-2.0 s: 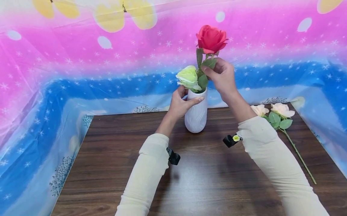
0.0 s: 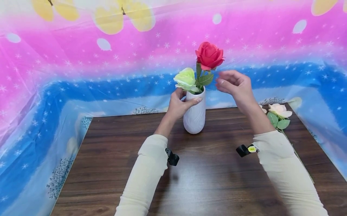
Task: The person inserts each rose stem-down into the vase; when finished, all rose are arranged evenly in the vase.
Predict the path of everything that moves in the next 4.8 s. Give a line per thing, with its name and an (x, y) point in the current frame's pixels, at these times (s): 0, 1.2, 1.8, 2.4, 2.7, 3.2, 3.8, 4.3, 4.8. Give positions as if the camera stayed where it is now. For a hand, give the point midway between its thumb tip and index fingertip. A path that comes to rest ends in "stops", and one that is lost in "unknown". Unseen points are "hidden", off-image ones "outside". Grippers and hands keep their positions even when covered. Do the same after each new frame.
small peach rose: (263, 110) (263, 110) (263, 110) (263, 110) (256, 114) (258, 114) (261, 112) (262, 104) (261, 95)
right hand: (214, 80) (259, 111) (261, 129) (258, 136) (257, 137) (259, 138) (261, 135) (257, 129) (255, 122)

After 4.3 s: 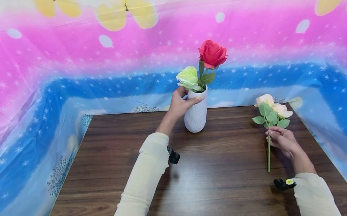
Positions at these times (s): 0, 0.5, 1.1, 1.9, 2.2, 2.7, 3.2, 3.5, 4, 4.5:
small peach rose: (265, 103) (265, 94) (269, 82) (269, 63) (281, 58) (287, 43) (297, 26) (292, 17) (306, 9) (309, 6)
right hand: (258, 129) (256, 122) (252, 113) (249, 98) (247, 91) (246, 77) (246, 66) (244, 59) (247, 48) (245, 42)

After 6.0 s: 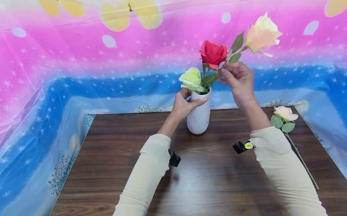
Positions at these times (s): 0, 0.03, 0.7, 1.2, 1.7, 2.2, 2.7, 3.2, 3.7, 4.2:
small peach rose: (262, 36) (261, 36) (256, 46) (256, 48) (254, 50) (232, 63) (226, 68) stops
right hand: (217, 71) (216, 72) (220, 73) (225, 62) (224, 63) (209, 74) (205, 79) (208, 82) (224, 93) (241, 109)

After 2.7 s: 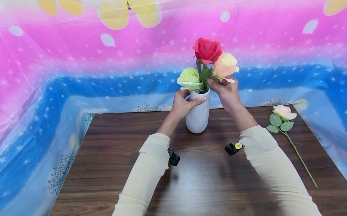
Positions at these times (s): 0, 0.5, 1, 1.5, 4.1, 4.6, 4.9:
large peach rose: (284, 113) (284, 113) (284, 113) (284, 113) (284, 116) (278, 115) (268, 110)
right hand: (205, 78) (208, 81) (223, 92) (241, 108) (279, 139) (275, 138) (270, 133)

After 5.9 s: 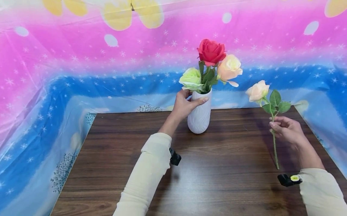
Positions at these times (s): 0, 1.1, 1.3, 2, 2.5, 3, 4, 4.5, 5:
large peach rose: (258, 93) (264, 75) (266, 70) (259, 63) (269, 49) (297, 24) (336, 11) (328, 9) (305, 13)
right hand: (262, 121) (256, 109) (255, 104) (246, 101) (247, 89) (252, 74) (273, 52) (266, 48) (249, 54)

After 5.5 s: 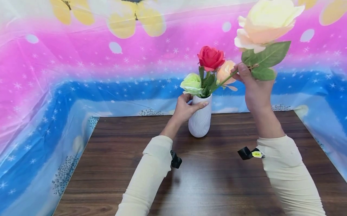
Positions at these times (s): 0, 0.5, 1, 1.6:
large peach rose: (267, 27) (260, 37) (237, 53) (209, 77)
right hand: (234, 62) (234, 64) (221, 72) (206, 88)

